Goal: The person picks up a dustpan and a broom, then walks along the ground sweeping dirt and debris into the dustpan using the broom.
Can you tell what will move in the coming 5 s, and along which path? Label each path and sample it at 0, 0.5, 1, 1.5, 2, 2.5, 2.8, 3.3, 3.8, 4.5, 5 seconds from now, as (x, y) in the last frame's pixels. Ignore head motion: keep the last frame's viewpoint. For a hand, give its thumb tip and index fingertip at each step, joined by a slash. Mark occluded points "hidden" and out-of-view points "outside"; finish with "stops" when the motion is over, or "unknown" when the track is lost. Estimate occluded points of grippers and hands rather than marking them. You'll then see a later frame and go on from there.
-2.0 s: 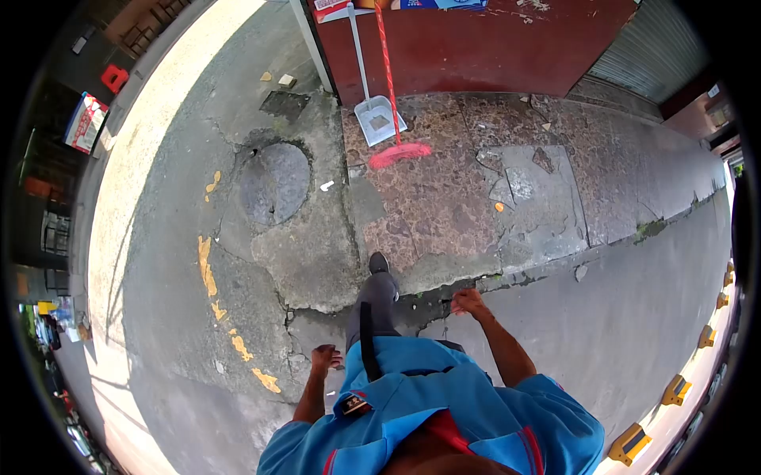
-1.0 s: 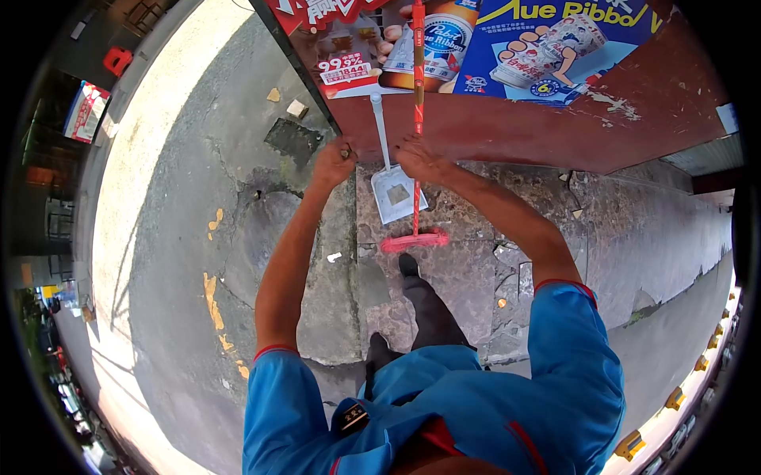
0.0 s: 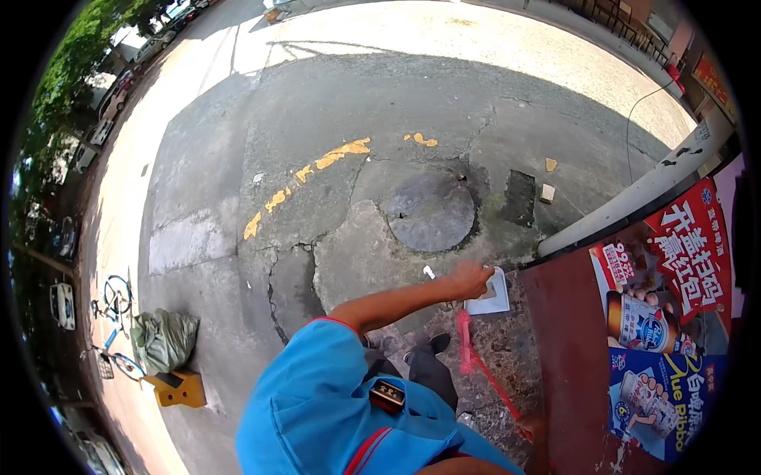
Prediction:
white long-handled dustpan: (490, 294) (385, 267) (280, 325) (303, 402) (318, 411) (278, 393) (258, 380) (257, 382) stops
red broom with pink head: (493, 386) (446, 369) (388, 290) (323, 294) (282, 308) (245, 292) (242, 300) (243, 368) (219, 354) (221, 381) (233, 360)
left hand: (482, 285)/(486, 275) (293, 323)/(300, 321) (268, 376)/(269, 374) (277, 440)/(283, 441) (284, 459)/(290, 460) (237, 438)/(243, 438) (210, 422)/(215, 422) (204, 417)/(209, 417) stops
right hand: (516, 421)/(517, 425) (459, 407)/(459, 410) (408, 332)/(410, 333) (353, 308)/(357, 307) (291, 320)/(296, 319) (239, 305)/(242, 304) (235, 312)/(238, 312) (230, 369)/(235, 369) (209, 366)/(212, 364) (205, 389)/(210, 382) (222, 378)/(223, 366)

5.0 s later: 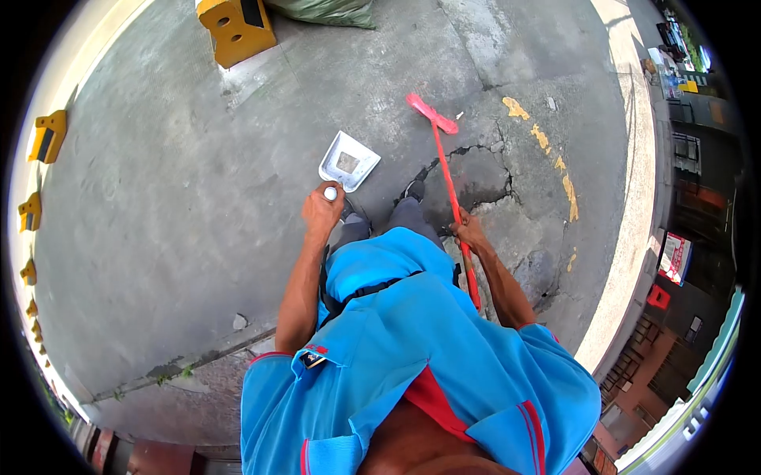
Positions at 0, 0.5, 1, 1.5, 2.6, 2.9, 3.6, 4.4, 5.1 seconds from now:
white long-handled dustpan: (347, 163) (347, 164) (357, 161) (364, 153) (367, 147) (365, 152) (339, 160) (242, 211) (262, 206)
red broom with pink head: (454, 204) (423, 225) (458, 121) (450, 184) (469, 158) (429, 192) (438, 162) (337, 244) (418, 268)
left hand: (341, 188)/(335, 187) (342, 192)/(337, 189) (342, 193)/(338, 191) (340, 191)/(336, 189) (337, 187)/(333, 186) (336, 188)/(331, 188) (307, 206)/(304, 206) (226, 245)/(227, 243) (231, 246)/(231, 239)
right hand: (453, 226)/(457, 207) (460, 270)/(450, 245) (458, 139)/(456, 122) (474, 219)/(464, 197) (489, 192)/(484, 176) (491, 248)/(478, 233) (463, 195)/(453, 174) (366, 276)/(356, 247) (410, 290)/(419, 271)

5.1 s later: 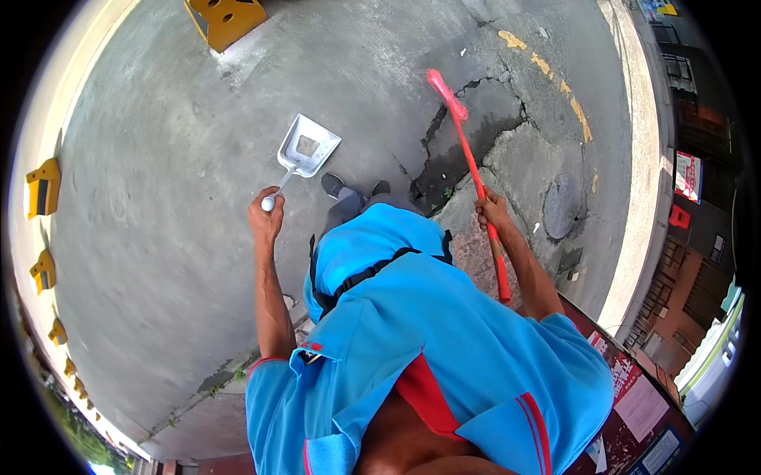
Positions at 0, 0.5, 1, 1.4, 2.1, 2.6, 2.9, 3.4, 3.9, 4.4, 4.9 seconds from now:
white long-handled dustpan: (307, 146) (368, 139) (388, 146) (393, 148) (394, 154) (389, 156) (374, 158) (364, 160) (361, 161) (355, 170) (353, 170)
red broom with pink head: (477, 180) (472, 219) (464, 233) (499, 217) (487, 229) (454, 240) (444, 231) (425, 229) (422, 240) (402, 262) (404, 250)
left hand: (278, 196)/(277, 190) (316, 176)/(316, 168) (332, 164)/(333, 158) (330, 160)/(334, 154) (330, 165)/(332, 159) (330, 164)/(333, 159) (336, 164)/(335, 158) (341, 162)/(339, 156) (334, 167)/(333, 162) (321, 178)/(323, 171) (324, 178)/(323, 171)
right hand: (476, 203)/(478, 185) (471, 244)/(471, 229) (483, 269)/(476, 246) (495, 234)/(498, 219) (482, 253)/(487, 236) (462, 277)/(461, 256) (439, 253)/(445, 234) (417, 255)/(426, 233) (415, 270)/(425, 250) (396, 294)/(406, 274) (401, 284)/(411, 261)

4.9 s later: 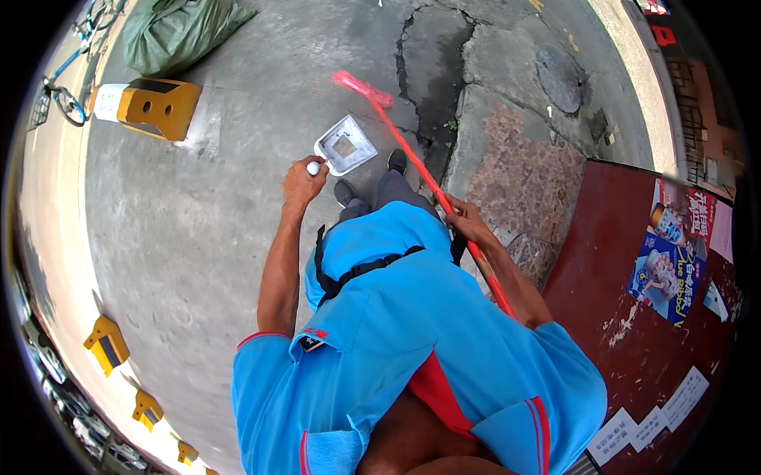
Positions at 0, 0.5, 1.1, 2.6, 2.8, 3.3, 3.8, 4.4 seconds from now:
white long-handled dustpan: (345, 146) (342, 149) (331, 151) (349, 162) (355, 162) (365, 169) stops
red broom with pink head: (433, 188) (434, 205) (420, 200) (458, 205) (447, 230) (472, 214) (463, 236) (465, 254)
left hand: (325, 167)/(321, 163) (325, 164)/(321, 161) (300, 178)/(298, 176) (300, 188)/(301, 183) stops
right hand: (448, 219)/(446, 194) (459, 236)/(450, 213) (434, 215)/(425, 193) (458, 221)/(460, 201) (454, 255)/(454, 233) (470, 234)/(472, 211) (472, 268)/(472, 245) (477, 285)/(473, 262)

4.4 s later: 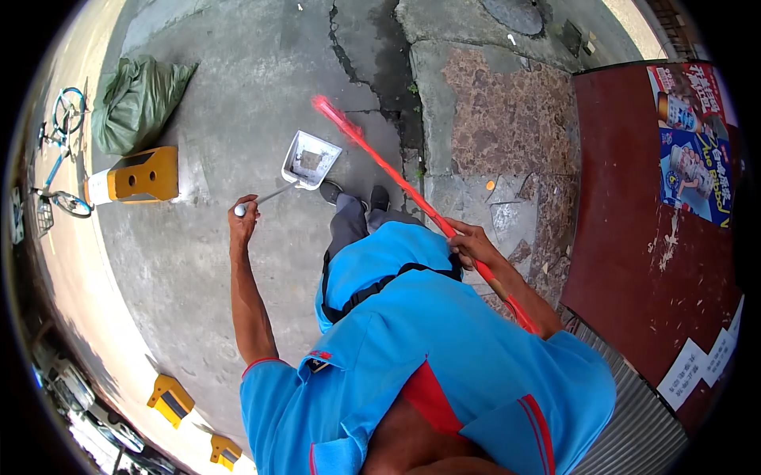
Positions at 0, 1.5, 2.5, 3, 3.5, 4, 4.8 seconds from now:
white long-handled dustpan: (309, 162) (308, 167) (289, 187) (291, 194) (288, 210) (288, 243) (292, 247)
red broom with pink head: (428, 210) (388, 190) (361, 239) (355, 249) (408, 245) (398, 263) (376, 295)
left hand: (254, 200)/(256, 196) (254, 197)/(256, 195) (252, 191)/(255, 191) (252, 192)/(255, 191) (237, 231)/(241, 228) (242, 271)/(244, 266) (265, 276)/(265, 271)
right hand: (451, 240)/(444, 217) (405, 213)/(393, 188) (375, 259)/(367, 233) (363, 266)/(358, 240) (403, 263)/(407, 241) (398, 285)/(402, 262) (391, 321)/(390, 295)

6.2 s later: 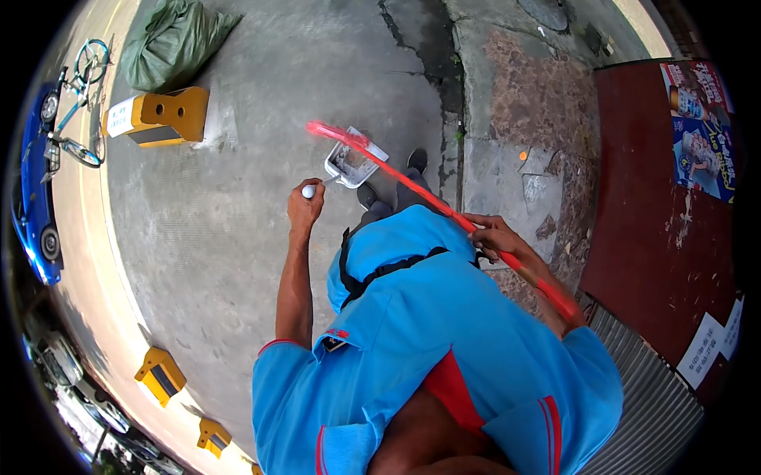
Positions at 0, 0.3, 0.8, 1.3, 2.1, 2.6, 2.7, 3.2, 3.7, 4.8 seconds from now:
white long-handled dustpan: (353, 160) (353, 159) (356, 158) (346, 164) (343, 170) (328, 180) (318, 188) (297, 210) stops
red broom with pink head: (449, 211) (460, 177) (445, 213) (444, 186) (421, 185) (415, 166) (411, 162) (389, 215) (379, 178) (354, 162)
left hand: (321, 184)/(319, 183) (321, 187)/(319, 185) (322, 187)/(320, 184) (324, 188)/(322, 185) (325, 188)/(321, 186) (307, 208)/(304, 207) (297, 218)/(295, 218) (282, 253)/(283, 251) (286, 257)/(288, 256) (286, 258)/(289, 257)
right hand: (474, 237)/(462, 214) (466, 199)/(463, 177) (471, 238)/(462, 220) (459, 216)/(453, 203) (447, 214)/(436, 194) (436, 196)/(425, 174) (425, 185)/(414, 165) (421, 229)/(403, 212) (407, 196)/(387, 175) (411, 146)/(386, 143)

